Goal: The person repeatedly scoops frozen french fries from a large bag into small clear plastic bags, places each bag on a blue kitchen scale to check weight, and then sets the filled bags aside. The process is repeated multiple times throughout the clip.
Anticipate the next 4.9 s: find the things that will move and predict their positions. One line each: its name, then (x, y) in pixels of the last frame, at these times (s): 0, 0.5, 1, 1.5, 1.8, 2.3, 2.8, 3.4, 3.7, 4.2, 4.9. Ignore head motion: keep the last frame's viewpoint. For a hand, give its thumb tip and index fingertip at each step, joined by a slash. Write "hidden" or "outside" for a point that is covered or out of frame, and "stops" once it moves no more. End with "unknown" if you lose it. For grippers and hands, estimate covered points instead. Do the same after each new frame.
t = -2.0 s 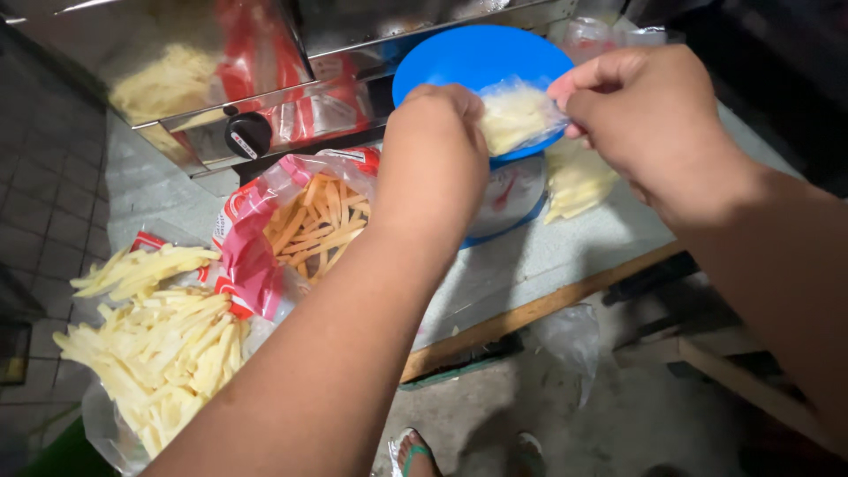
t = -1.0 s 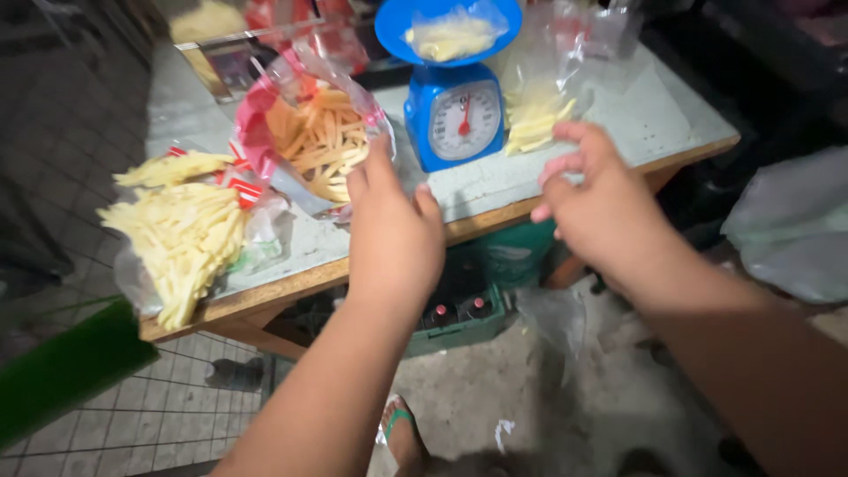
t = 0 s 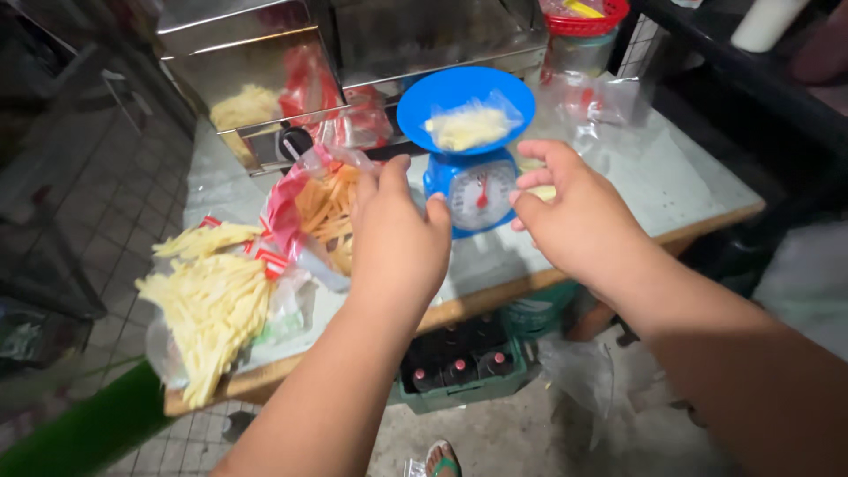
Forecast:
small clear bag filled with fries: (470, 126) (457, 112) (465, 56) (576, 76) (618, 86) (624, 88) (591, 107) (579, 171) (584, 166) (588, 122) (588, 122)
left hand: (434, 200)/(401, 157) (436, 120)/(418, 117) (480, 71)/(441, 36) (553, 67)/(555, 77) (599, 65)/(592, 72) (593, 81)/(586, 88) (553, 99)/(535, 86) (597, 205)/(583, 197) (584, 201)/(574, 198) (571, 180)/(551, 143) (361, 120)/(351, 105)
right hand: (514, 204)/(522, 155) (482, 115)/(503, 92) outside (597, 62)/(585, 77) (624, 91)/(609, 105) (626, 102)/(609, 118) (628, 91)/(610, 111) (612, 158)/(593, 172) (617, 161)/(615, 150) (604, 166)/(589, 154) (411, 116)/(401, 115)

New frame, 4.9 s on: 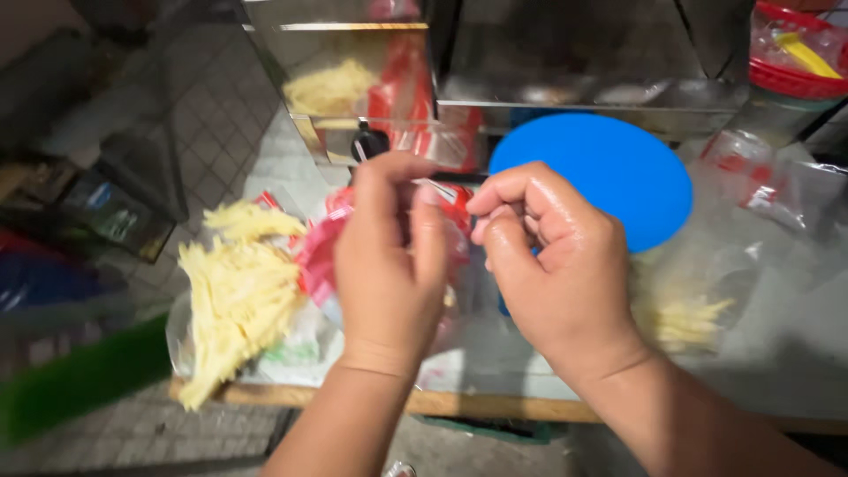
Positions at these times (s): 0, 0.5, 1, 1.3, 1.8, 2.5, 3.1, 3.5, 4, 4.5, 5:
small clear plastic bag: hidden hidden hidden hidden hidden outside outside outside outside outside (761, 43)
small clear plastic bag: hidden hidden hidden hidden hidden outside outside (765, 273) stops
left hand: (424, 196)/(418, 171) (785, 184)/outside (838, 261)/(837, 227) (824, 276)/(801, 246) (788, 242)/(803, 211) outside/(842, 209) outside outside/(845, 49) outside outside outside/(686, 43)
right hand: (492, 209)/(478, 206) outside outside outside outside outside outside (838, 239)/(822, 227) outside outside outside

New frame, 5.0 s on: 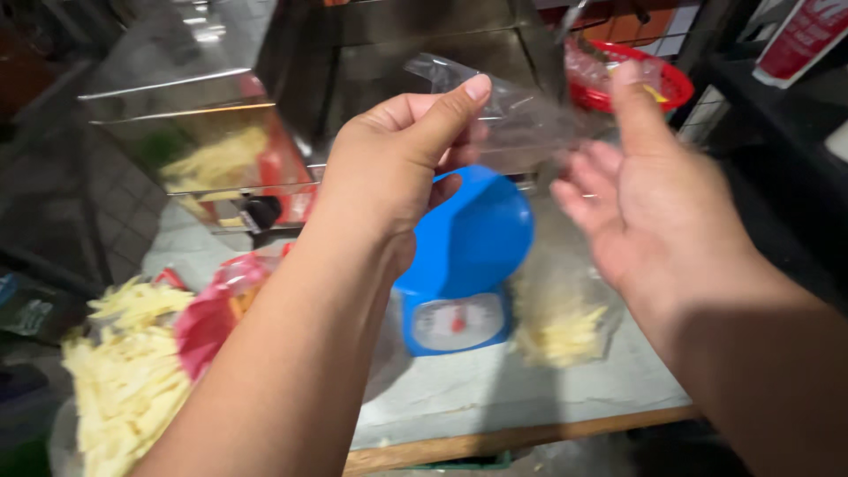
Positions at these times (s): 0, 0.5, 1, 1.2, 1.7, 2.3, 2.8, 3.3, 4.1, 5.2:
small clear plastic bag: (510, 119) (308, 205) (240, 225) (220, 239) (267, 236) (215, 252) (209, 235) (229, 226) (168, 207) (174, 204)
left hand: (477, 88)/(458, 120) (298, 153)/(290, 189) (238, 210)/(248, 201) (251, 221)/(254, 223) (273, 251)/(259, 240) (191, 213)/(178, 211) (192, 195)/(171, 186) (217, 209)/(188, 178) (137, 196)/(114, 184) (133, 193)/(118, 178)
right hand: (627, 78)/(611, 98) (340, 174)/(339, 173) (230, 222)/(238, 218) (193, 276)/(205, 234) (273, 253)/(280, 216) (211, 260)/(240, 226) (207, 261)/(233, 204) (235, 227)/(261, 196) (300, 379)/(275, 315) (250, 316)/(254, 310)

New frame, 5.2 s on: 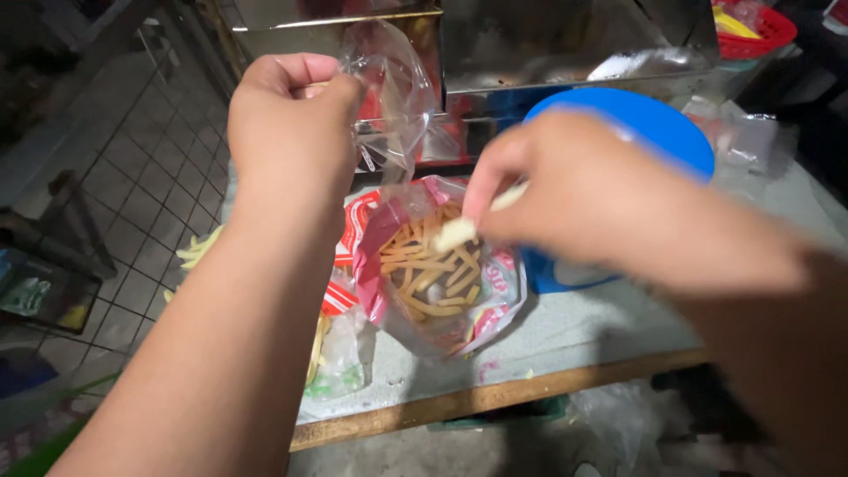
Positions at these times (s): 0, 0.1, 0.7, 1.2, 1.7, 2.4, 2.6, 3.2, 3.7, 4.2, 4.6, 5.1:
small clear plastic bag: (387, 106) (396, 104) (418, 98) (450, 73) (510, 70) (464, 63) (482, 57) (480, 43) (491, 53) (475, 39) (504, 54) (505, 73)
curved frozen french fry: (474, 221) (471, 250) outside (532, 5) (512, 41) (494, 74) (489, 53) (485, 41) (484, 49) (447, 64) (408, 99) (430, 129)
left hand: (351, 88)/(331, 70) (356, 83)/(339, 71) (387, 64)/(372, 59) (400, 4)/(388, 1) outside outside (464, 58)/(470, 68) (478, 40)/(476, 55) (466, 32)/(471, 40) (475, 38)/(479, 57) (454, 22)/(461, 66) (450, 129)/(452, 113)
right hand: (489, 227)/(484, 223) (464, 261)/(464, 250) (557, 26)/(555, 8) outside (519, 64)/(499, 56) (572, 68)/(562, 4) (574, 55)/(569, 52) (607, 63)/(570, 21) (584, 71)/(559, 48) (557, 64)/(520, 67) outside (623, 48)/(590, 2)

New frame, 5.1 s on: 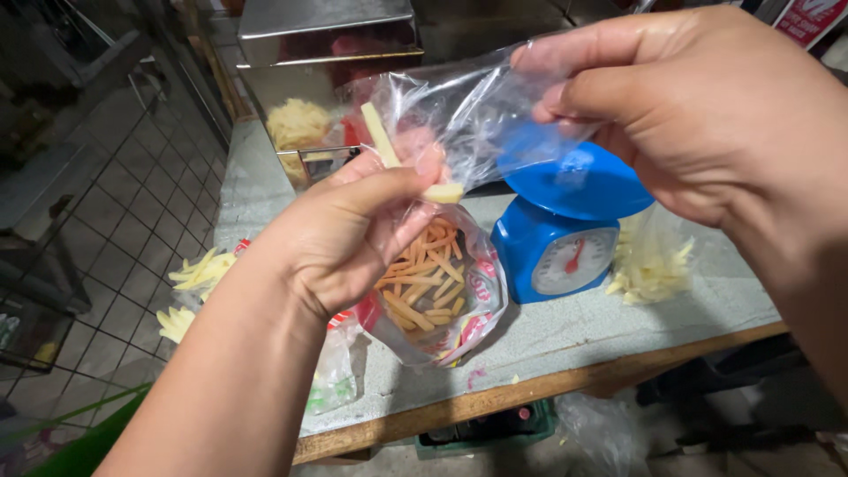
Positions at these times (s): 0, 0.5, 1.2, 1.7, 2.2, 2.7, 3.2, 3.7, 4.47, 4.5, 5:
small clear plastic bag: (464, 119) (446, 127) (395, 113) (334, 178) (330, 221) (319, 216) (300, 141) (417, 134) (427, 136) (430, 137) (427, 129)
curved frozen french fry: (400, 166) (389, 199) (346, 200) (304, 251) (300, 288) (294, 286) (290, 228) (366, 207) (421, 203) (426, 205) (397, 190)
frozen french fry: hidden hidden hidden hidden hidden (420, 304) (477, 131) (460, 80) (449, 140) (448, 140) (396, 151)
left hand: (418, 166)/(420, 152) (351, 124)/(397, 141) (311, 166)/(359, 164) (273, 230)/(309, 225) (264, 266)/(303, 261) (260, 265)/(299, 259) (255, 210)/(294, 199) (326, 172)/(371, 167) (410, 163)/(435, 152) (420, 165)/(439, 150) (424, 153)/(436, 139)
right hand: (557, 101)/(529, 64) outside/(488, 72) (559, 1)/(543, 47) (437, 298)/(429, 285) (427, 345)/(404, 303) (419, 312)/(419, 297) (535, 111)/(510, 118) (527, 53)/(507, 57) (473, 95)/(464, 111) (464, 113)/(459, 124) (487, 74)/(474, 87)

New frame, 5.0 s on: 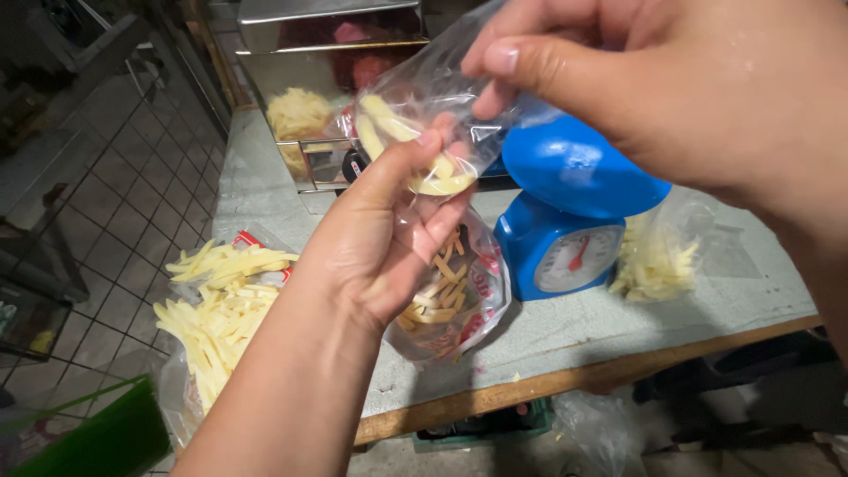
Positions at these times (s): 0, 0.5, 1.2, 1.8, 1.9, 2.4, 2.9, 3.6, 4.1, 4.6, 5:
small clear plastic bag: (437, 113) (426, 107) (363, 143) (356, 214) (368, 219) (356, 215) (335, 175) (379, 108) (502, 112) (518, 82) (515, 96)
curved frozen french fry: (404, 176) (390, 184) (328, 216) (309, 262) (313, 267) (299, 269) (291, 248) (330, 177) (420, 168) (427, 153) (434, 172)
frozen french fry: (404, 135) (386, 151) hidden hidden hidden hidden hidden hidden (421, 132) hidden hidden
frozen french fry: hidden hidden hidden hidden hidden (416, 323) (426, 300) (463, 216) (513, 102) (453, 122) (453, 135)
left hand: (433, 138)/(446, 124) (359, 149)/(409, 147) (306, 196)/(348, 200) (287, 245)/(330, 249) (290, 249)/(332, 249) (277, 252)/(321, 250) (264, 230)/(306, 225) (297, 162)/(348, 147) (391, 119)/(448, 95) (487, 132)/(482, 103) (417, 131)/(462, 112)
right hand: (505, 53)/(490, 68) (476, 8)/(460, 57) (471, 163)/(466, 183) (435, 350)/(409, 279) (434, 346)/(402, 280) (425, 342)/(412, 318) (440, 299)/(432, 287) (663, 24)/(636, 28) (594, 24)/(587, 37) (572, 20)/(550, 28) outside/(564, 14)

